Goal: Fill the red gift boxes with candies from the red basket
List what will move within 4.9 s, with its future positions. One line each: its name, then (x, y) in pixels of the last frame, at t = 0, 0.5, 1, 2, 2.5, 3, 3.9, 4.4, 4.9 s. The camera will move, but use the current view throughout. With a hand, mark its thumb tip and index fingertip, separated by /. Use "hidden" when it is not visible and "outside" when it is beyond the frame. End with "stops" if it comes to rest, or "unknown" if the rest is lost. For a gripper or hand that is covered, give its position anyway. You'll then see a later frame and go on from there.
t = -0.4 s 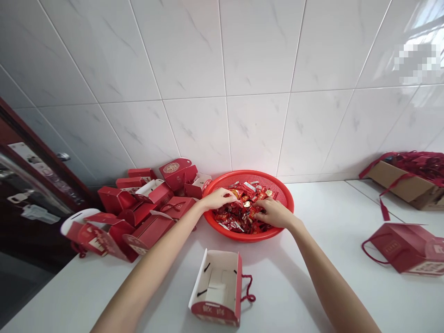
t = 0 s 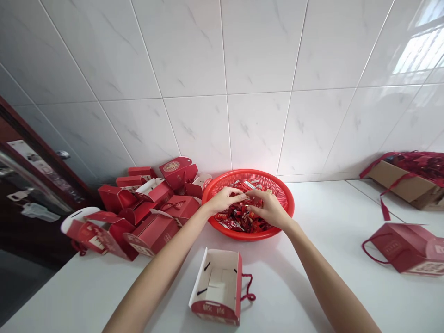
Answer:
square red snack packet with gold emblem: hidden hidden hidden hidden (234, 194) (226, 178) (227, 183) (245, 189) (248, 190)
small red and gold candy: hidden (234, 198) (234, 199) (246, 197) hidden hidden hidden hidden hidden
left hand: (250, 196)/(248, 200) (240, 207)/(238, 195) (237, 201)/(237, 196) (242, 195)/(242, 192) (234, 200)/(233, 193) (230, 177)/(227, 179) (229, 183)/(226, 178) (239, 194)/(244, 193) (240, 192)/(239, 187)
right hand: (249, 205)/(243, 196) (247, 197)/(253, 206) (247, 204)/(249, 205) (247, 197)/(250, 195) (258, 186)/(262, 189) (262, 183)/(264, 189) (264, 184)/(267, 188) (257, 187)/(258, 189) (257, 189)/(261, 188)

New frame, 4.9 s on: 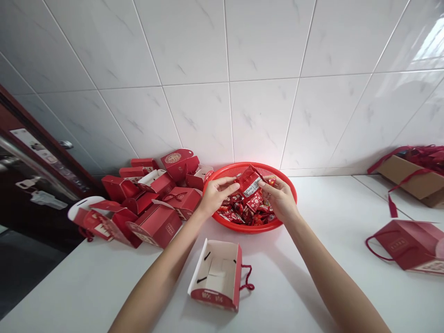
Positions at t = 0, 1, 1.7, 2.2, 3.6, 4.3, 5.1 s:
square red snack packet with gold emblem: (249, 182) (239, 185) (245, 188) (257, 182) stops
small red and white candy: hidden hidden hidden hidden hidden (234, 193) (230, 183)
left hand: (241, 184)/(240, 179) (229, 180)/(226, 181) (237, 192)/(232, 183) (227, 209)/(232, 208) (229, 191)/(235, 190) (235, 197)/(233, 201) (236, 184)/(231, 182)
right hand: (258, 182)/(263, 181) (256, 179)/(254, 187) (253, 185)/(257, 188) (263, 177)/(269, 184) stops

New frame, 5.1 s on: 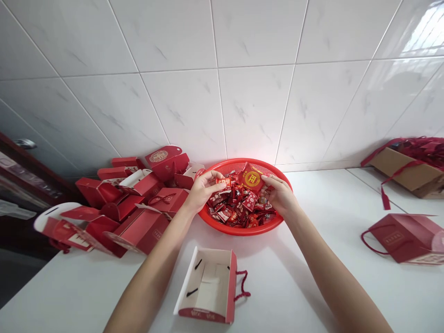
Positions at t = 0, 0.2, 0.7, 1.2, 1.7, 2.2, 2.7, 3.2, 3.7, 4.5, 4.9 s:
square red snack packet with gold emblem: (252, 179) (248, 185) (246, 188) (245, 189) (257, 176) (255, 179) (252, 181) (252, 182) (253, 182) (266, 174) (263, 175)
small red and white candy: (223, 183) (238, 182) (245, 184) (246, 181) hidden hidden hidden hidden hidden hidden hidden
left hand: (229, 184)/(223, 181) (237, 185)/(234, 180) (242, 186)/(241, 185) (243, 188)/(242, 185) (223, 204)/(225, 205) (225, 216)/(226, 210) (215, 187)/(221, 184) (220, 220)/(224, 215) (222, 197)/(222, 188) (218, 187)/(215, 179) (220, 191)/(218, 180)
right hand: (259, 175)/(266, 182) (253, 179)/(257, 185) (249, 181)/(252, 185) (248, 182)/(253, 186) (265, 170)/(269, 177) (261, 172)/(266, 180) (259, 174)/(263, 182) (259, 173)/(264, 183) (258, 173)/(264, 182) (272, 167)/(274, 175) (269, 169)/(274, 176)

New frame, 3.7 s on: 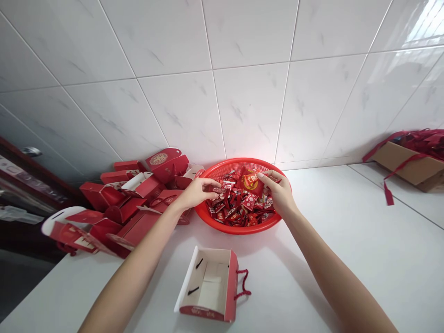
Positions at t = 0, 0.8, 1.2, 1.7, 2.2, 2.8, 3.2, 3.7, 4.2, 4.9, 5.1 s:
open red gift box with cord handle: (209, 284) (209, 284) (209, 284) (209, 284) (209, 284) (209, 284) (209, 284) (209, 284) (209, 284) (221, 294) (220, 295)
square red snack packet with gold emblem: (251, 181) (264, 173) (262, 174) (251, 182) (226, 204) (218, 209) (218, 219) (211, 235) (216, 249) (240, 260) (228, 278)
dark red candy with white label: hidden (211, 184) (213, 186) (210, 194) (206, 207) (195, 208) (194, 207) (164, 228) (174, 292) (185, 326) (183, 323)
orange-red wrapped candy: hidden hidden hidden hidden hidden hidden hidden (178, 225) (190, 298) outside (196, 332)
left hand: (221, 197)/(222, 188) (216, 187)/(214, 180) (218, 191)/(216, 181) (214, 198)/(218, 191) (231, 203)/(216, 217) (218, 201)/(216, 195) (211, 213)/(212, 200) (181, 226)/(181, 225) (183, 294)/(188, 300) outside (192, 329)/(196, 331)
right hand: (256, 172)/(262, 181) (269, 165)/(273, 174) (267, 168)/(273, 175) (257, 172)/(263, 180) (230, 194)/(238, 201) (223, 209)/(230, 202) (216, 217)/(228, 210) (216, 223)/(226, 226) (217, 238)/(225, 242) (248, 255)/(251, 269) (240, 274)/(240, 290)

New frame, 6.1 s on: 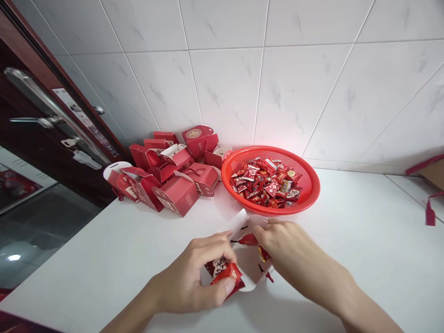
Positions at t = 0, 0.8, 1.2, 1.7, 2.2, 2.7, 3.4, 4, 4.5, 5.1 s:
open red gift box with cord handle: (243, 254) (244, 259) (249, 255) (255, 253) (249, 256) (256, 257) (256, 257) (248, 253) stops
square red snack packet with gold emblem: (254, 243) (253, 261) (256, 254) (257, 251) hidden hidden (256, 253) hidden hidden hidden
dark red candy with white label: (219, 267) (220, 267) (223, 267) (226, 265) (224, 261) (227, 236) (252, 233) (246, 240) (245, 247) (244, 248)
orange-red wrapped candy: (228, 276) (230, 277) (233, 277) (235, 271) (235, 269) (239, 244) (228, 232) (229, 239) (222, 236) (225, 238)
left hand: (225, 274)/(230, 276) (226, 278)/(231, 279) (229, 279)/(235, 278) (236, 272)/(239, 275) (233, 272)/(234, 272) (243, 236)/(241, 246) (232, 222)/(234, 230) (234, 230)/(237, 235) (230, 227)/(234, 236) (233, 229)/(235, 239)
right hand: (272, 256)/(260, 262) (260, 249)/(245, 252) (269, 245)/(259, 257) (251, 221)/(249, 215) (254, 248)/(255, 260) (257, 246)/(253, 251) (262, 233)/(255, 239) (266, 247)/(253, 255) (257, 248)/(256, 265) (259, 255)/(262, 279)

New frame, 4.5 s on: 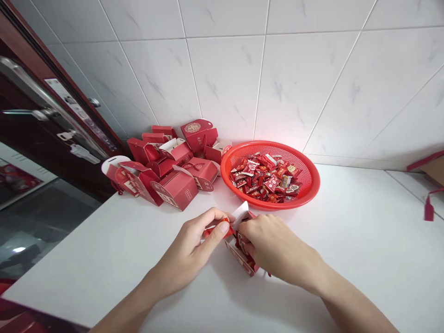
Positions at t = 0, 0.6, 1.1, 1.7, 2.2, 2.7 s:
open red gift box with cord handle: (243, 246) (244, 244) (243, 239) (250, 247) (254, 243) (249, 252)
dark red candy with white label: (243, 240) (242, 242) (241, 239) hidden hidden (242, 252)
orange-red wrapped candy: (221, 229) (224, 231) (221, 237) (233, 219) (256, 227) (251, 247)
left hand: (229, 221)/(232, 229) (231, 223)/(233, 232) (231, 230)/(236, 238) (243, 213)/(244, 221) (245, 221)/(248, 224) (240, 255)/(241, 253)
right hand: (255, 242)/(253, 258) (257, 248)/(260, 271) (256, 257)/(261, 273) (239, 237)/(245, 220) (267, 213)/(259, 220) (259, 252)/(250, 256)

